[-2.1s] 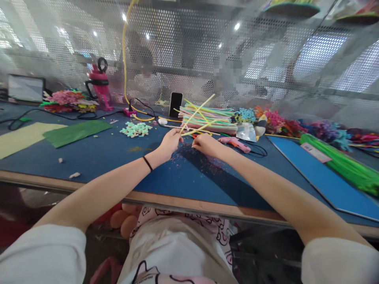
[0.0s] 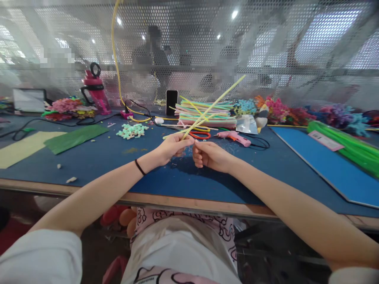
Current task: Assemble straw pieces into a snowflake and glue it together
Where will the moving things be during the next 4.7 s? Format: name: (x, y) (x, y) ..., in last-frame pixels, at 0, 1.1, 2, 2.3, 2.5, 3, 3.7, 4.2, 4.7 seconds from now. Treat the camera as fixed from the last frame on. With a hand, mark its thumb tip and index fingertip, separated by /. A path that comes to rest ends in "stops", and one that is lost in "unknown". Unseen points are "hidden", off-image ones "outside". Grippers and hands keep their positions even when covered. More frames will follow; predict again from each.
pale yellow pipe cleaner: (211, 106) (240, 109) (234, 120) (243, 115) (251, 112) (233, 131) (223, 103) (220, 108) (223, 108)
left hand: (197, 141)/(190, 144) (192, 145)/(190, 146) (190, 145)/(188, 147) (193, 146)/(191, 146) (195, 145)/(191, 146) (191, 144)/(189, 145) (202, 144)/(201, 141) (203, 147)/(201, 147) (204, 150)/(202, 150)
right hand: (194, 142)/(197, 153) (192, 143)/(198, 154) (191, 144)/(196, 156) (193, 143)/(198, 153) (193, 141)/(198, 153) (195, 141)/(196, 143) (201, 140)/(212, 155) (200, 146)/(212, 160) (201, 148)/(214, 162)

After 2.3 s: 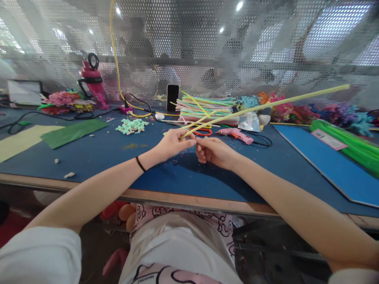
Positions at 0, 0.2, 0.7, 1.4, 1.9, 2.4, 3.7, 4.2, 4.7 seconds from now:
pale yellow pipe cleaner: (249, 110) (257, 108) (238, 127) (229, 97) (226, 102) (229, 103) (225, 120) (205, 109) (182, 117)
left hand: (196, 142)/(193, 143) (197, 142)/(193, 142) (193, 141)/(191, 141) (205, 140)/(204, 137) (207, 144)/(204, 144) (208, 147)/(205, 147) (208, 151)/(196, 150) (208, 147)/(195, 143) (206, 145)/(186, 137)
right hand: (195, 139)/(200, 150) (195, 138)/(201, 150) (197, 137)/(198, 140) (204, 137)/(215, 152) (203, 143)/(215, 158) (204, 145)/(217, 160) (204, 148)/(219, 162) (202, 139)/(215, 154) (200, 140)/(212, 155)

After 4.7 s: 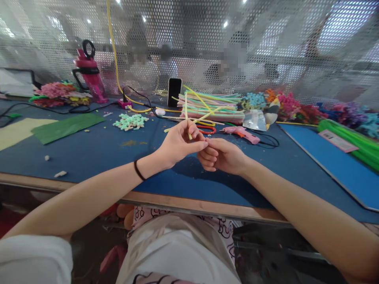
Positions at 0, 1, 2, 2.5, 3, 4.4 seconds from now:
pale yellow pipe cleaner: (187, 113) (185, 115) (183, 100) (182, 112) (186, 119) (243, 127)
left hand: (213, 144)/(190, 136) (211, 142)/(187, 135) (208, 142)/(186, 137) (207, 142)/(189, 135) (200, 142)/(187, 138) (199, 152)/(198, 157)
right hand: (205, 139)/(218, 155) (204, 137)/(216, 156) (203, 136)/(222, 161) (208, 130)/(223, 160) (204, 136)/(214, 162) (258, 104)/(243, 126)

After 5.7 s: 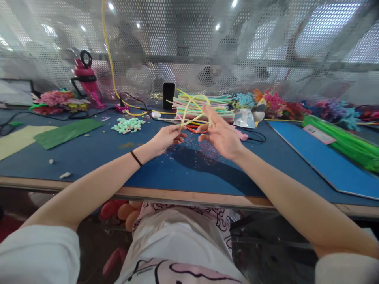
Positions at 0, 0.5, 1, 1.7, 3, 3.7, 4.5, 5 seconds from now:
pale yellow pipe cleaner: (198, 96) (200, 103) (197, 103) (198, 105) (199, 109) (195, 118) (192, 119) (193, 115)
left hand: (180, 133)/(186, 130) (187, 135)/(190, 136) (189, 138)/(188, 138) (194, 140)/(192, 143) (192, 150)/(190, 151) (189, 153)/(189, 154) (190, 152)/(186, 155) (193, 160)/(190, 160)
right hand: (206, 129)/(202, 106) (193, 137)/(188, 132) (194, 136)/(206, 127) (194, 135)/(196, 133) (191, 147)/(192, 147) (191, 151)/(192, 152) (190, 152)/(192, 153) (195, 157)/(194, 155)

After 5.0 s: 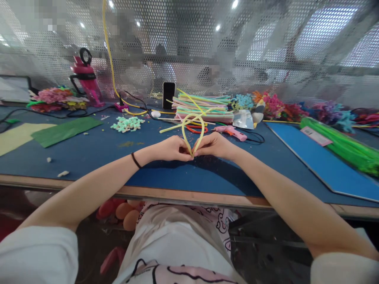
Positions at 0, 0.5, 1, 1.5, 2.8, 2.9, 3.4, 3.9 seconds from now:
pale yellow pipe cleaner: (193, 115) (207, 129) (207, 111) (197, 122) (184, 131) (183, 132) stops
left hand: (192, 160)/(190, 160) (192, 170)/(187, 170) (195, 148)/(194, 141) (195, 143)/(195, 145) (185, 123)/(186, 128) (183, 122)/(183, 126) (181, 116)/(184, 122) (171, 110)/(170, 112)
right hand: (194, 157)/(193, 155) (196, 170)/(191, 165) (192, 147)/(196, 148) (187, 152)/(191, 152) (186, 154)/(191, 156) (186, 154)/(191, 157) (186, 155)/(191, 157) (185, 159)/(190, 159)

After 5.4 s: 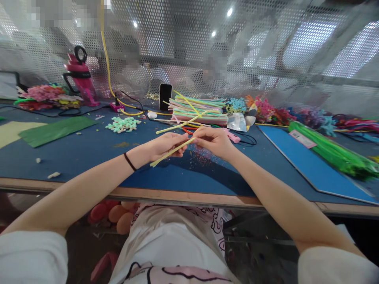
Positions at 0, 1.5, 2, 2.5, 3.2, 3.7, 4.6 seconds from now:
pale yellow pipe cleaner: (174, 151) (186, 149) (188, 149) (185, 150) (191, 148) (192, 148) (196, 151)
left hand: (194, 136)/(189, 145) (190, 146)/(189, 148) (189, 150)/(188, 152) (194, 142)/(192, 148) (196, 148)/(192, 150) (197, 147)/(188, 150) (199, 152)/(190, 153)
right hand: (192, 141)/(192, 143) (192, 141)/(192, 144) (192, 144)/(193, 145) (193, 139)/(195, 142) (195, 140)/(196, 142) (193, 141)/(195, 143) (198, 147)/(194, 147)

